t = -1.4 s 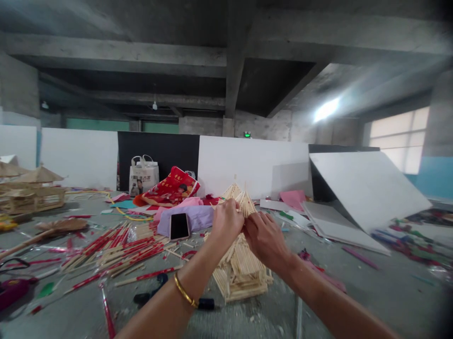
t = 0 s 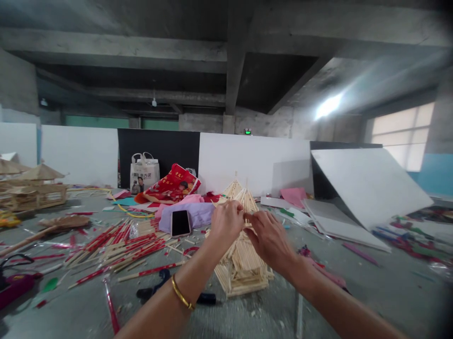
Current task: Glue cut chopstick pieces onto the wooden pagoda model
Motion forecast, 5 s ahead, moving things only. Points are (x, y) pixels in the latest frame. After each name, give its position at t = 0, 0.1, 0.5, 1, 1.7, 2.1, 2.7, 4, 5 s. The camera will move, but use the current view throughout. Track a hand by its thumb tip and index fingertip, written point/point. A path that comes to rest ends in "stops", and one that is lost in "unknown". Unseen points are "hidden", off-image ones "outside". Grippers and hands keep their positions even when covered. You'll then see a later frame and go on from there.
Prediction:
right hand: (248, 228)/(245, 218) (248, 228)/(245, 218) (246, 224)/(244, 219) (246, 223)/(245, 219) (247, 223)/(246, 219) (247, 225)/(245, 217) (247, 224)/(246, 218) (245, 222)/(243, 218) (241, 218)/(244, 230)

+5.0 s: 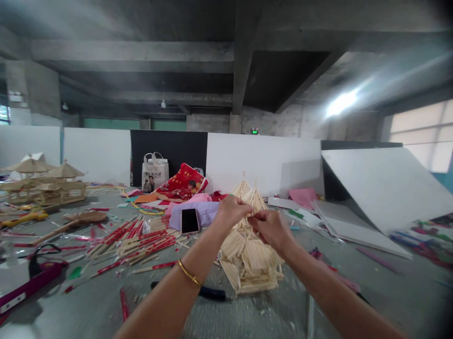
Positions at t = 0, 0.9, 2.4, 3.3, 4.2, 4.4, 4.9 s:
left hand: (252, 210)/(248, 214) (251, 211)/(249, 215) (251, 211)/(251, 214) (250, 211)/(251, 213) (250, 212)/(250, 214) (251, 213)/(251, 214) (251, 219)/(252, 219)
right hand: (251, 217)/(254, 229) (263, 232)/(265, 233) (258, 224)/(260, 221) (255, 223)/(256, 222) (265, 218)/(254, 203) (265, 214)/(253, 201) (269, 221)/(254, 206)

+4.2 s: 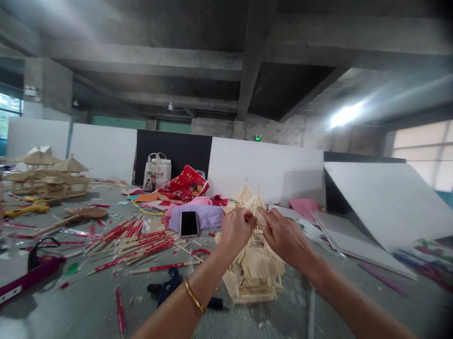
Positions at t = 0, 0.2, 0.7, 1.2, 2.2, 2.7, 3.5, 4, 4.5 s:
left hand: (253, 218)/(253, 221) (254, 220)/(253, 220) (253, 225)/(255, 226) (253, 232)/(256, 225) (250, 228)/(256, 210) (252, 225)/(257, 210) (252, 203)/(249, 206) (253, 204)/(248, 206) (230, 211)/(231, 212)
right hand: (268, 226)/(257, 210) (267, 221)/(256, 207) (272, 229)/(257, 213) (286, 262)/(273, 240) unknown

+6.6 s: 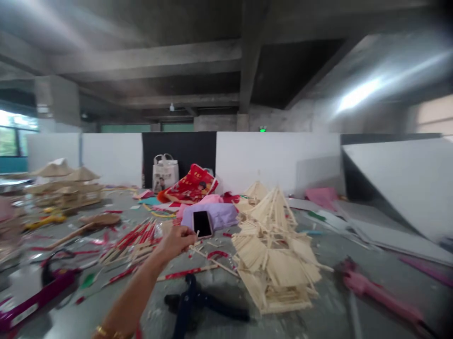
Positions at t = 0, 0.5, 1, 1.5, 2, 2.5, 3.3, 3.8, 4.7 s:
short cut chopstick piece: (196, 234) (272, 210) (274, 211) (270, 225) (275, 228) stops
left hand: (199, 238)/(196, 243) (272, 210)/(270, 210) (274, 213)/(273, 210) (269, 215)/(265, 215) (272, 216)/(271, 215) (272, 214)/(272, 213) (276, 216)/(274, 215) stops

